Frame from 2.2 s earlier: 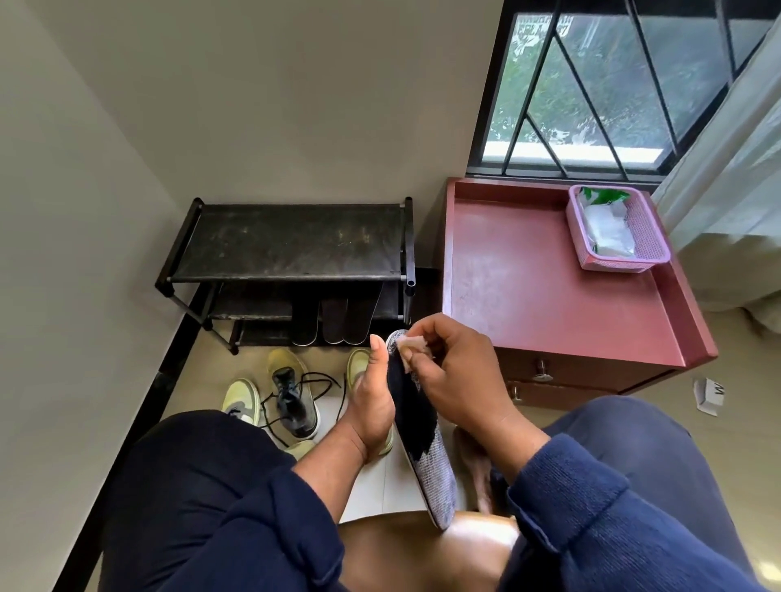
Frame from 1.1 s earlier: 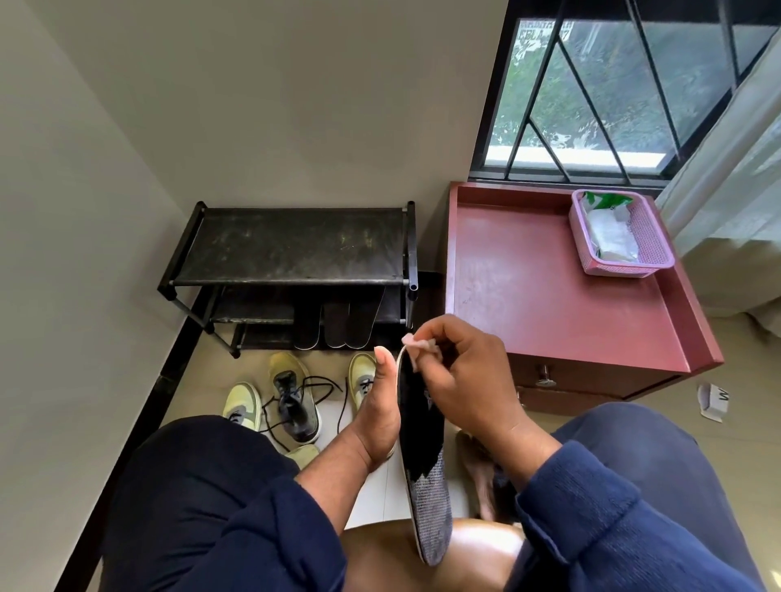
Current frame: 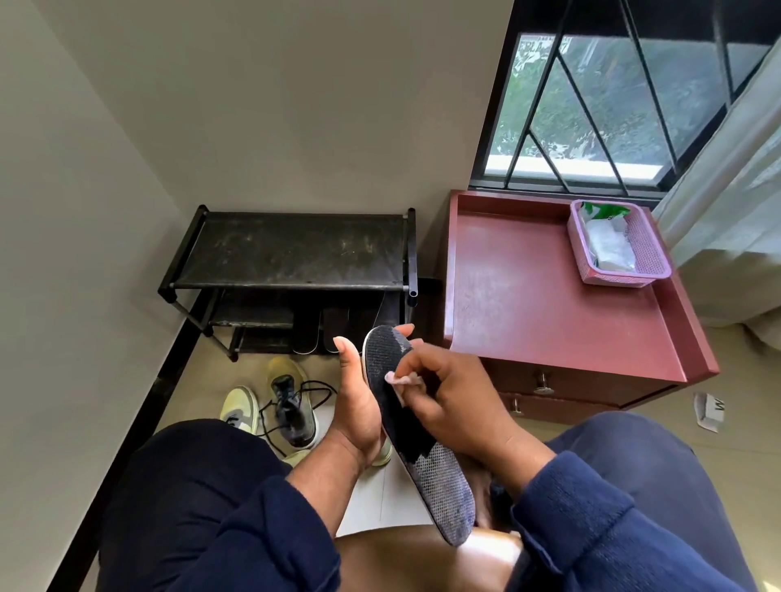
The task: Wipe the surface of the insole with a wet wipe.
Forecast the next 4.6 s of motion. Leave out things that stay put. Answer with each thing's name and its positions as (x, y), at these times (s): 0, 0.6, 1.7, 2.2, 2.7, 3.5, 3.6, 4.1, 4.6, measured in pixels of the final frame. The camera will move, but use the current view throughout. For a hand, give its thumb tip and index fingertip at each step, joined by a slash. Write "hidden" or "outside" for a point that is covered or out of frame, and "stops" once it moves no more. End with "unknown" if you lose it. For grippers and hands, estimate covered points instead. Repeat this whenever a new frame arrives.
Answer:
black insole: (417, 436) (418, 436) (420, 425) (419, 476) (405, 415) (417, 441) (418, 437) (409, 405) (430, 407)
small folded wet wipe: (402, 381) (431, 359) (431, 351) (413, 360) (429, 390) (416, 383) (414, 382) (405, 377) (448, 342)
left hand: (345, 338)/(410, 336) (350, 337)/(412, 336) (402, 344)/(423, 335) (381, 344)/(442, 355) (370, 336)/(395, 327) (459, 418)/(458, 386) (460, 419)/(452, 380) (358, 340)/(435, 359) (411, 350)/(467, 369)
right hand: (403, 384)/(401, 385) (427, 359)/(427, 362) (425, 347)/(430, 349) (411, 358)/(411, 361) (429, 399)/(423, 363) (433, 420)/(422, 403) (435, 411)/(420, 389) (397, 380)/(396, 374) (441, 336)/(444, 341)

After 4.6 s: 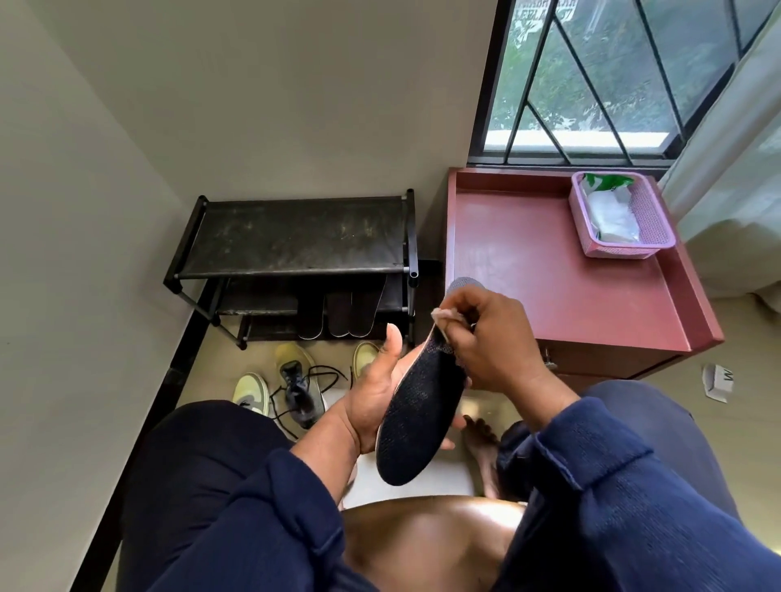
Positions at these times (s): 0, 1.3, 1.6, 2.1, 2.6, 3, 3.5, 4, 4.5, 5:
black insole: (430, 381) (416, 358) (413, 357) (414, 366) (406, 384) (410, 410) (411, 420) (415, 426) stops
small folded wet wipe: (445, 317) (437, 331) (440, 340) (444, 336) (431, 342) (416, 341) (429, 333) (438, 336) (437, 334) (452, 314)
left hand: (407, 325)/(466, 344) (391, 313)/(443, 313) (386, 314)/(436, 311) (397, 319)/(449, 329) (400, 331)/(422, 324) (386, 319)/(448, 340) (400, 328)/(456, 345) (414, 333)/(458, 343) (416, 339)/(462, 350) (415, 334)/(453, 335)
right hand: (438, 312)/(441, 316) (437, 331)/(433, 331) (436, 344)/(437, 344) (438, 342)/(444, 341) (433, 349)/(428, 347) (413, 345)/(406, 343) (427, 337)/(421, 336) (436, 340)/(428, 340) (434, 333)/(427, 334) (449, 313)/(442, 312)

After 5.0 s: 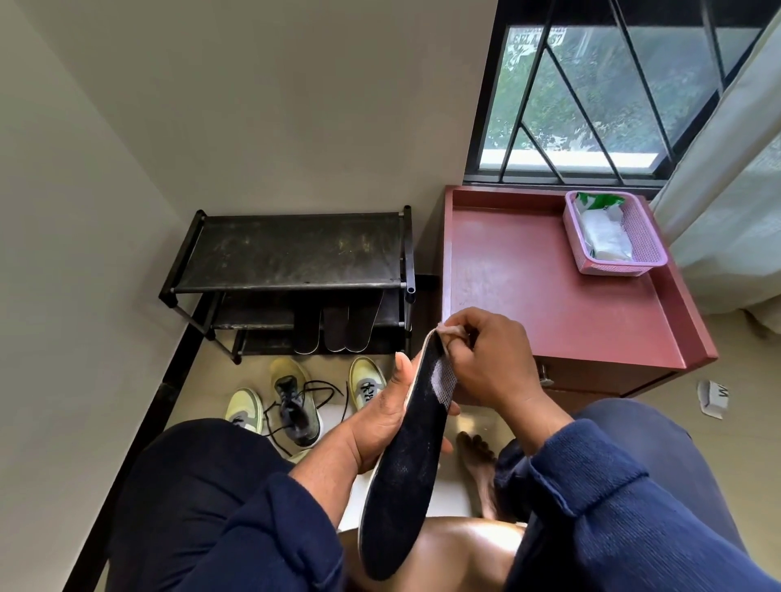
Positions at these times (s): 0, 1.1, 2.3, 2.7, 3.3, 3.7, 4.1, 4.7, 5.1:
black insole: (412, 449) (406, 432) (407, 435) (412, 434) (408, 420) (407, 437) (410, 449) (404, 459) (408, 462)
small folded wet wipe: (450, 332) (423, 357) (437, 372) (446, 349) (417, 377) (426, 365) (438, 353) (435, 364) (439, 347)
left hand: (413, 353)/(451, 352) (394, 339)/(456, 353) (389, 336)/(449, 353) (393, 336)/(448, 359) (366, 333)/(426, 346) (386, 336)/(437, 355) (383, 343)/(439, 369) (399, 345)/(444, 381) (413, 353)/(446, 386)
right hand: (447, 330)/(440, 329) (420, 359)/(414, 361) (434, 379)/(433, 381) (441, 352)/(440, 352) (410, 381)/(414, 384) (425, 369)/(420, 372) (434, 356)/(428, 356) (434, 367)/(431, 371) (437, 342)/(434, 346)

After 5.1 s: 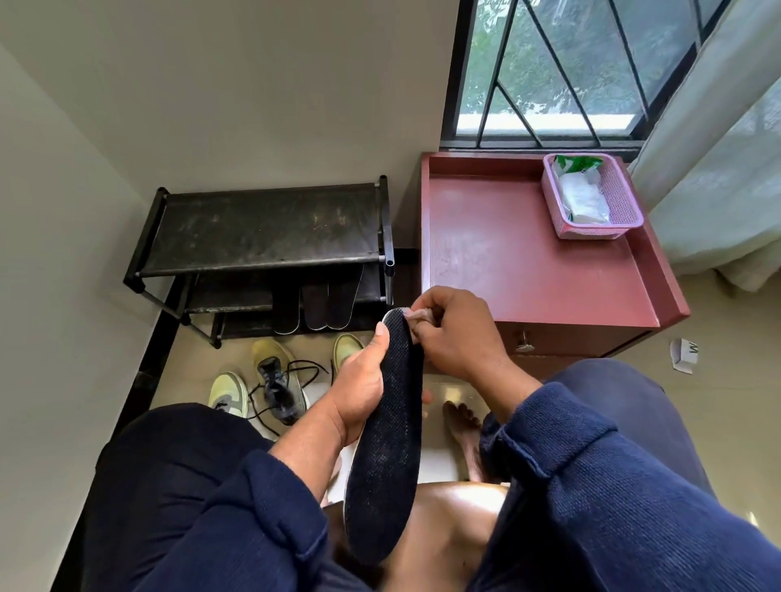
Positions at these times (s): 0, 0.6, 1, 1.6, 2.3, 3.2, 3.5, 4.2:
black insole: (390, 433) (393, 430) (394, 429) (385, 426) (374, 400) (386, 411) (381, 422) (360, 401)
small folded wet wipe: (417, 317) (431, 310) (422, 308) (395, 349) (374, 379) (385, 345) (417, 303) hidden
left hand: (391, 325)/(426, 356) (395, 327)/(428, 364) (389, 324)/(427, 360) (364, 316)/(409, 339) (324, 306)/(388, 320) (351, 307)/(410, 321) (377, 315)/(426, 347) (336, 316)/(366, 314)
right hand: (415, 313)/(412, 317) (427, 305)/(425, 310) (413, 301)/(416, 309) (395, 354)/(390, 355) (375, 388)/(359, 385) (384, 347)/(375, 348) (413, 301)/(411, 304) (392, 332)/(413, 350)

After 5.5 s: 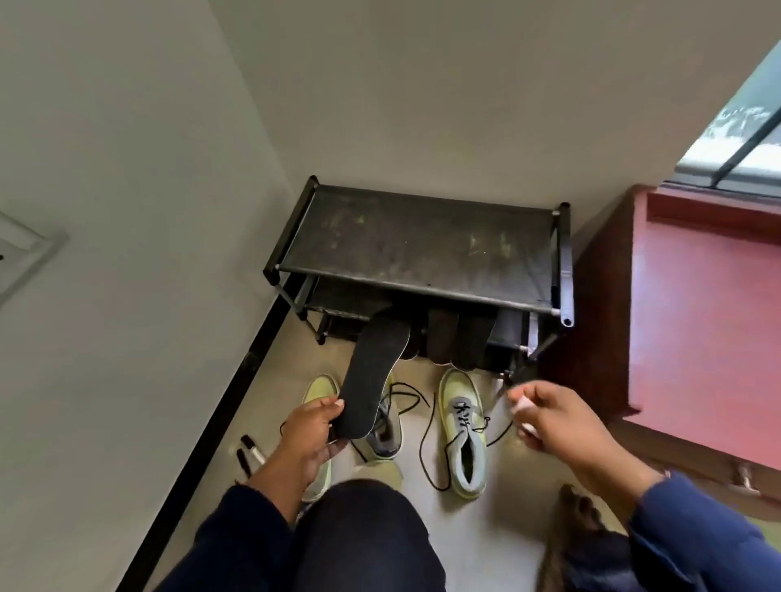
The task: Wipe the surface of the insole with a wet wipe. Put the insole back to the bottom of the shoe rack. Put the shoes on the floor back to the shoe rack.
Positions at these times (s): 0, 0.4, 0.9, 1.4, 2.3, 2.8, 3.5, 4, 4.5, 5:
black insole: (371, 372) (376, 322) (372, 324) (376, 321) stops
small folded wet wipe: (522, 409) (507, 428) (498, 430) (497, 424) (688, 367) outside outside hidden hidden hidden
left hand: (340, 408)/(346, 403) (363, 343)/(363, 338) (360, 344)/(360, 337) (368, 328)/(360, 328) (697, 363)/(686, 370) outside outside (757, 341)/(739, 328) (447, 410)/(440, 411) (432, 445)/(410, 439)
right hand: (522, 424)/(516, 415) (499, 439)/(489, 422) (486, 436)/(479, 421) (483, 430)/(478, 413) (706, 368)/(718, 337) outside outside outside (503, 403)/(509, 406) (474, 476)/(479, 466)

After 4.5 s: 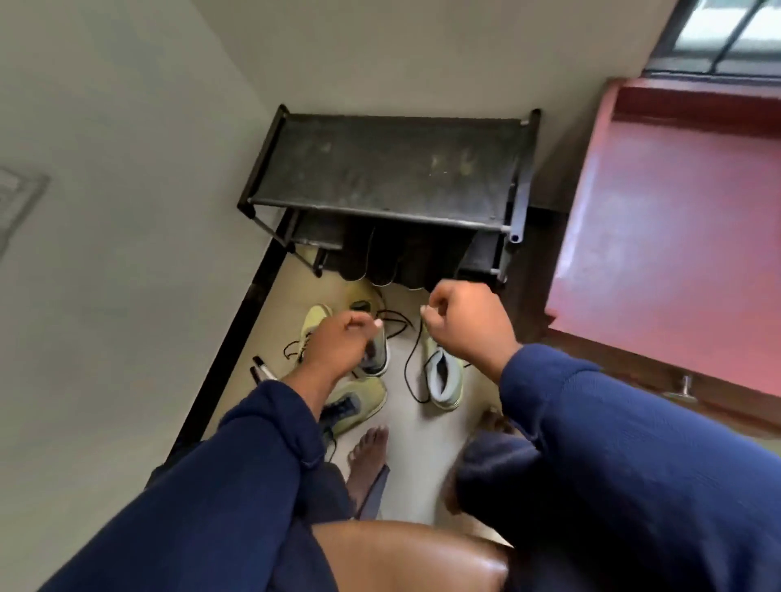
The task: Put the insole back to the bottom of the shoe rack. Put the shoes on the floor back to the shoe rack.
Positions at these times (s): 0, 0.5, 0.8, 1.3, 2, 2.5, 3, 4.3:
light yellow sneaker with gray trim: (312, 330) (312, 330) (312, 330) (313, 357) (369, 350) (380, 275) (420, 181) (429, 177)
light yellow sneaker with gray trim: (443, 369) (443, 369) (446, 349) (447, 348) (416, 370) (439, 310) (479, 183) (483, 170)
left hand: (382, 321)/(379, 323) (400, 360)/(386, 356) (366, 363)/(363, 368) (319, 387)/(310, 379) (326, 387)/(314, 374) (367, 429)/(332, 426) (403, 247)/(392, 236) (407, 218)/(403, 168)
right hand: (425, 312)/(434, 315) (434, 386)/(443, 378) (432, 397)/(439, 383) (440, 401)/(443, 393) (405, 413)/(417, 394) (385, 429)/(417, 429) (449, 245)/(461, 245) (454, 224)/(486, 168)

